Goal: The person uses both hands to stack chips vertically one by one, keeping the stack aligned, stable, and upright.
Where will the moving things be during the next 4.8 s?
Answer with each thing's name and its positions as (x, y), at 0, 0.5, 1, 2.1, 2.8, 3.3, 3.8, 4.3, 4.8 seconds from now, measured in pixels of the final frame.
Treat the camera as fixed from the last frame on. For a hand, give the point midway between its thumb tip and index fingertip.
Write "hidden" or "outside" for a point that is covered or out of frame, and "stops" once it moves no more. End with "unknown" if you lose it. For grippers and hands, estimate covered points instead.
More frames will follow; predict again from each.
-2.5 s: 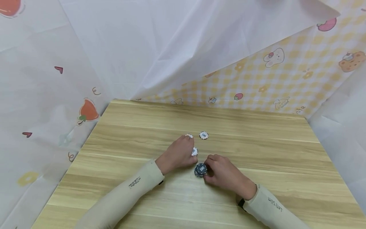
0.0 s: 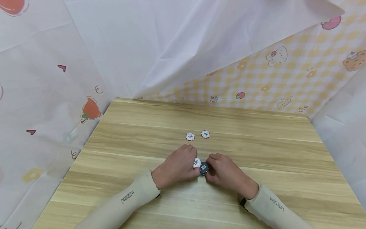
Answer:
white poker chip marked 100: (197, 162) (200, 164) (202, 165) stops
left hand: (193, 165) (196, 166) (197, 168) (199, 169) (192, 153) (189, 145) (188, 139) (188, 138) (185, 143)

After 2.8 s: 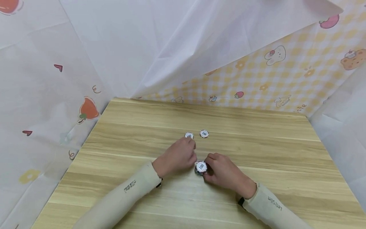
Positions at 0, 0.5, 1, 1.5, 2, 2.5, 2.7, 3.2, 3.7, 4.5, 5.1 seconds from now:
white poker chip marked 100: (189, 135) (189, 135) (189, 135) (190, 136) (189, 139) (188, 140) (189, 141) (189, 142) (190, 144) (192, 147) (192, 150)
left hand: (191, 152) (188, 145) (186, 139) (186, 138) (184, 143) (184, 143) (185, 144) (186, 145) (187, 147) (189, 151) (188, 153)

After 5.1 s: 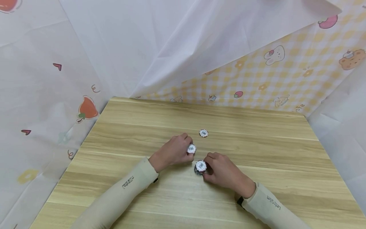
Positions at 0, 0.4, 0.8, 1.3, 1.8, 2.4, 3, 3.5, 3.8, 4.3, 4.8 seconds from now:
white poker chip marked 100: (192, 149) (193, 151) (195, 154) (198, 159) (201, 164) stops
left hand: (188, 152) (189, 155) (192, 158) (195, 162) (197, 166) (199, 167) (197, 169) (191, 172) stops
right hand: (203, 171) (203, 171) (203, 171) (203, 171) (203, 170) (204, 171) (203, 171) (205, 168) (206, 159) (207, 143) (203, 136)

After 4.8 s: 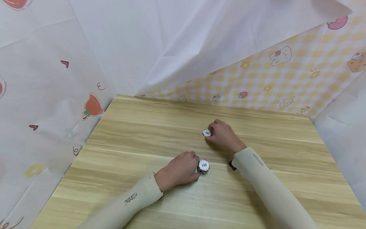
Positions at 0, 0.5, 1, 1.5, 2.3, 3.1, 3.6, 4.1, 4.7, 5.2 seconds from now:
white poker chip marked 100: (207, 133) (207, 132) (209, 134) (211, 137) (214, 142) (214, 145) (214, 148) (214, 149) (214, 152) (214, 154)
right hand: (207, 136) (206, 135) (207, 136) (208, 139) (209, 144) (210, 149) (209, 150) (210, 151) (210, 153) (209, 155)

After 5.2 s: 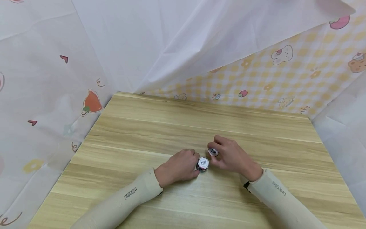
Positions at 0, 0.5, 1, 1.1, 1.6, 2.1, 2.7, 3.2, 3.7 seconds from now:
white poker chip marked 100: (213, 152) (212, 154) (209, 157) (209, 158) (206, 161) (205, 163) stops
right hand: (209, 153) (207, 156) (206, 159) (205, 160) (202, 163) (200, 164) stops

